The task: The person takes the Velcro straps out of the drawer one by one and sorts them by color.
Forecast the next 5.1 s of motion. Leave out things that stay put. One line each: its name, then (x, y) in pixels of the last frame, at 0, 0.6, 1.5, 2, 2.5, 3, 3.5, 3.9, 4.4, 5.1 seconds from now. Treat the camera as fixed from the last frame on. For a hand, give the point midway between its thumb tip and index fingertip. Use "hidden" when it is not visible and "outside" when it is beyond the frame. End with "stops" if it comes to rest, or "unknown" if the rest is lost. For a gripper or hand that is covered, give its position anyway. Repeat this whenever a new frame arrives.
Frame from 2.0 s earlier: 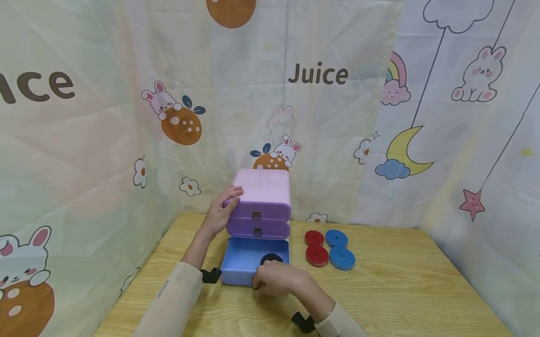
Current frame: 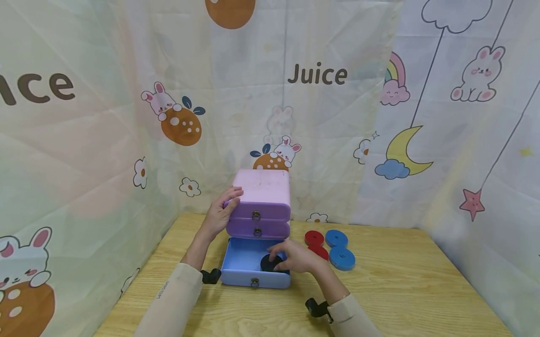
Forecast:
black Velcro strap roll: (272, 262) (271, 261) (272, 256) (281, 253) (293, 249) (312, 238) (331, 226) (346, 226) (355, 231) (358, 239)
right hand: (274, 267) (275, 270) (274, 264) (284, 260) (296, 255) (314, 244) (332, 231) (346, 230) (357, 234) (362, 241)

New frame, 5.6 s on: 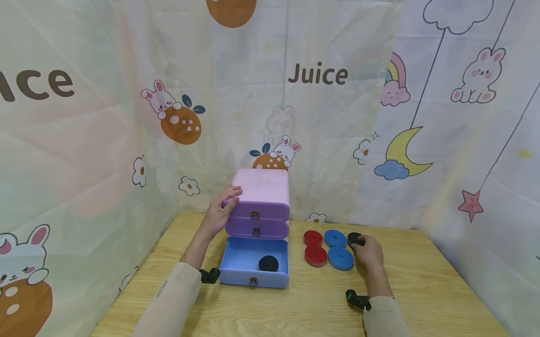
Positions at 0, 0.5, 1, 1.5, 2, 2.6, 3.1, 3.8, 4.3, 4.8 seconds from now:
right hand: (359, 243) (359, 241) (345, 223) (317, 220) (290, 234) (279, 244) (272, 255) (269, 266) (271, 271) (272, 271)

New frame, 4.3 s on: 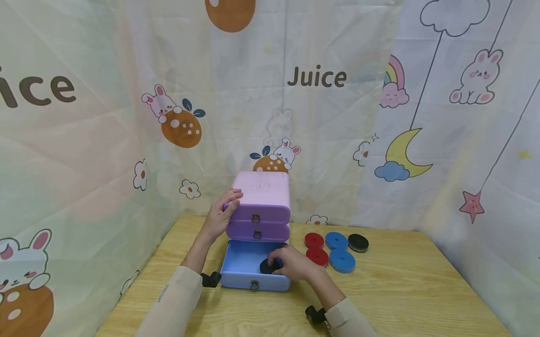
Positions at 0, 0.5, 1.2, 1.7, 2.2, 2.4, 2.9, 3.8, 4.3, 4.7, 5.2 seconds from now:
black Velcro strap roll: (270, 266) (271, 266) (273, 258) (284, 252) (299, 246) (306, 243) (325, 239) (350, 244) (355, 246) (362, 251) (364, 255)
right hand: (272, 273) (273, 273) (273, 265) (285, 258) (300, 251) (306, 248) (324, 244) (349, 248) (354, 250) (362, 253) (366, 258)

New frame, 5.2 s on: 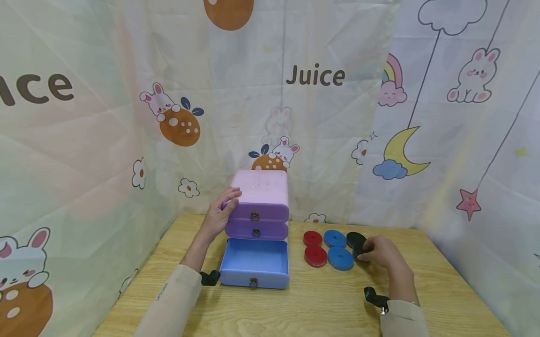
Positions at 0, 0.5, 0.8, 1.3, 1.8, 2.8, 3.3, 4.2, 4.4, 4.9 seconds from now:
right hand: (365, 256) (366, 260) (361, 251) (339, 233) (310, 236) (265, 261) (257, 270) (257, 307) stops

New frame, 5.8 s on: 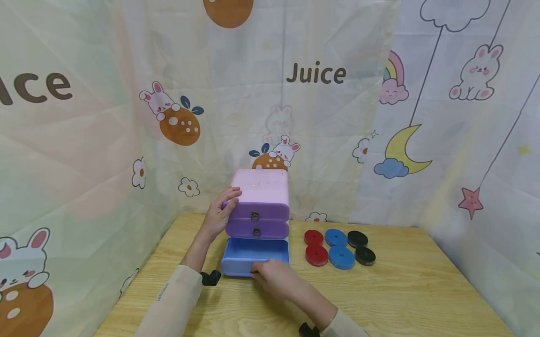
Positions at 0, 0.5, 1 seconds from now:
right hand: (254, 279) (257, 268) unknown

